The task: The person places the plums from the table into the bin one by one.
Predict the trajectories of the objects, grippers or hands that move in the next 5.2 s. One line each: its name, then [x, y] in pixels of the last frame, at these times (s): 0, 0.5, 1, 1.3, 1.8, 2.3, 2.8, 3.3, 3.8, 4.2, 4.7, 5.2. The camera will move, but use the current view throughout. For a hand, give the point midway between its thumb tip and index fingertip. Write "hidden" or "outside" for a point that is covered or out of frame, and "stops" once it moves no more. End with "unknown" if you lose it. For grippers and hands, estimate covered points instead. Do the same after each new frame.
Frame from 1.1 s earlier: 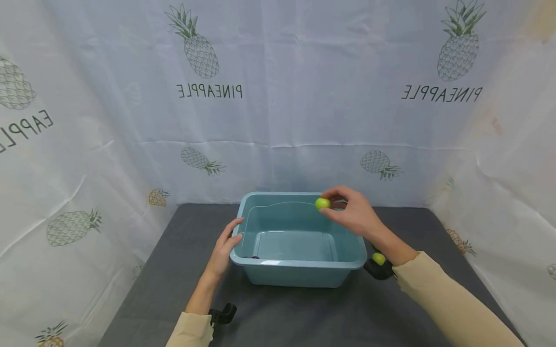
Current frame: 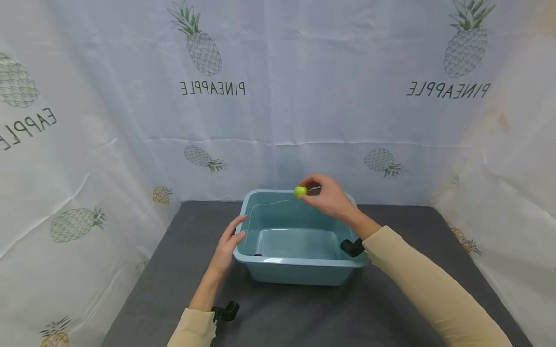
green plum: [301, 192] [285, 196] [279, 204] [277, 212] [275, 220] [261, 251] stops
right hand: [300, 193] [287, 197] [279, 207] [277, 214] [275, 220] [274, 221] [278, 214] [286, 209] [304, 208] [319, 208] [341, 213] [361, 223]

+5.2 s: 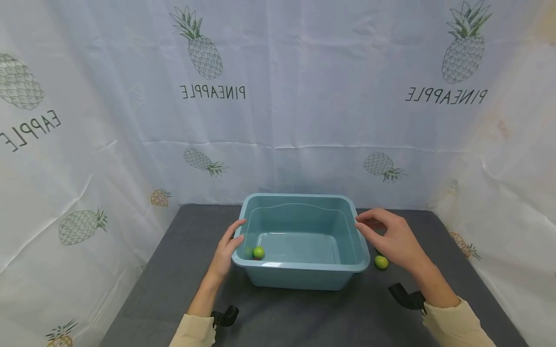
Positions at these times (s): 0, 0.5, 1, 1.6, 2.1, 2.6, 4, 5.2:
green plum: [381, 261] [381, 261] [381, 261] [381, 261] [381, 261] [381, 261] [377, 241] [369, 228]
right hand: [359, 226] [372, 234] [380, 244] [385, 254] [384, 261] [382, 263] [380, 243] [369, 228]

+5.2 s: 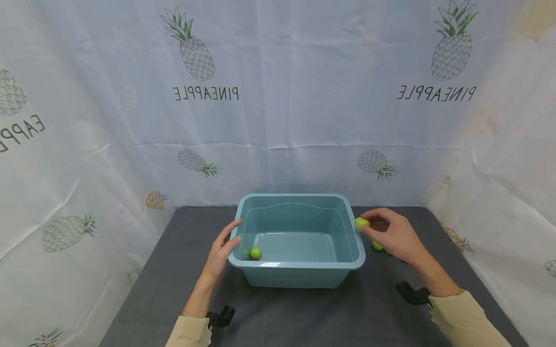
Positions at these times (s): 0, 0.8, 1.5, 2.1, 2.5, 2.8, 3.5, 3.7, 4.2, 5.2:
green plum: [361, 225] [340, 219] [323, 205] [303, 196] [291, 196] [286, 200] [277, 208] [277, 210] [273, 219] [295, 253]
right hand: [364, 225] [340, 221] [322, 206] [301, 197] [289, 199] [283, 202] [276, 211] [275, 212] [273, 221] [277, 204]

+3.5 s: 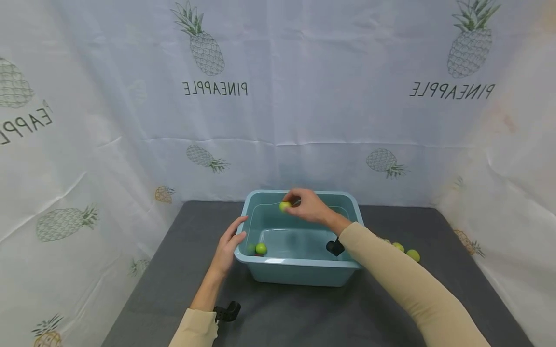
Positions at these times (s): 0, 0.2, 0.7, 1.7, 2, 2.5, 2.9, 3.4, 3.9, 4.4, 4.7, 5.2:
green plum: [285, 206] [285, 208] [281, 217] [291, 253] stops
right hand: [283, 208] [282, 209] [280, 218] [284, 202] [293, 200] [313, 208] [338, 214] [364, 222] [385, 230] [404, 234] [412, 239] [419, 246]

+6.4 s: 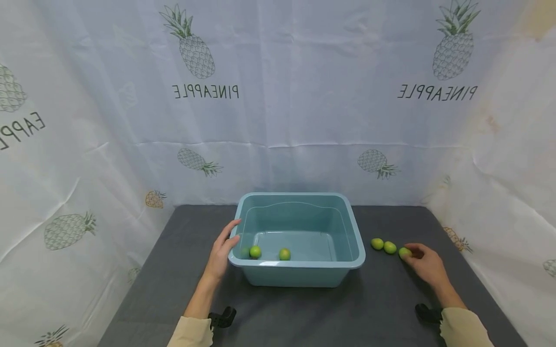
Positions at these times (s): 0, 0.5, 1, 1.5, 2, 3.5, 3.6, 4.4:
green plum: [405, 254] [403, 251] [399, 244] [392, 241] [384, 236] [359, 216] [356, 213] [326, 197]
right hand: [408, 254] [405, 251] [400, 243] [393, 240] [386, 236] [359, 216] [357, 214] [326, 197]

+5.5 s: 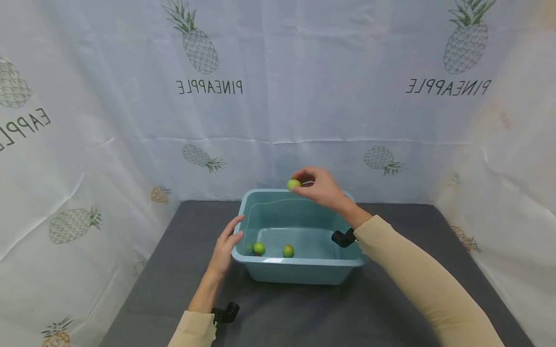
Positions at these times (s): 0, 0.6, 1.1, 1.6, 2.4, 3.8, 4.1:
green plum: [294, 185] [286, 192] [281, 202] [278, 213] [277, 237] stops
right hand: [292, 185] [284, 192] [278, 203] [275, 214] [275, 214] [307, 204] [322, 209]

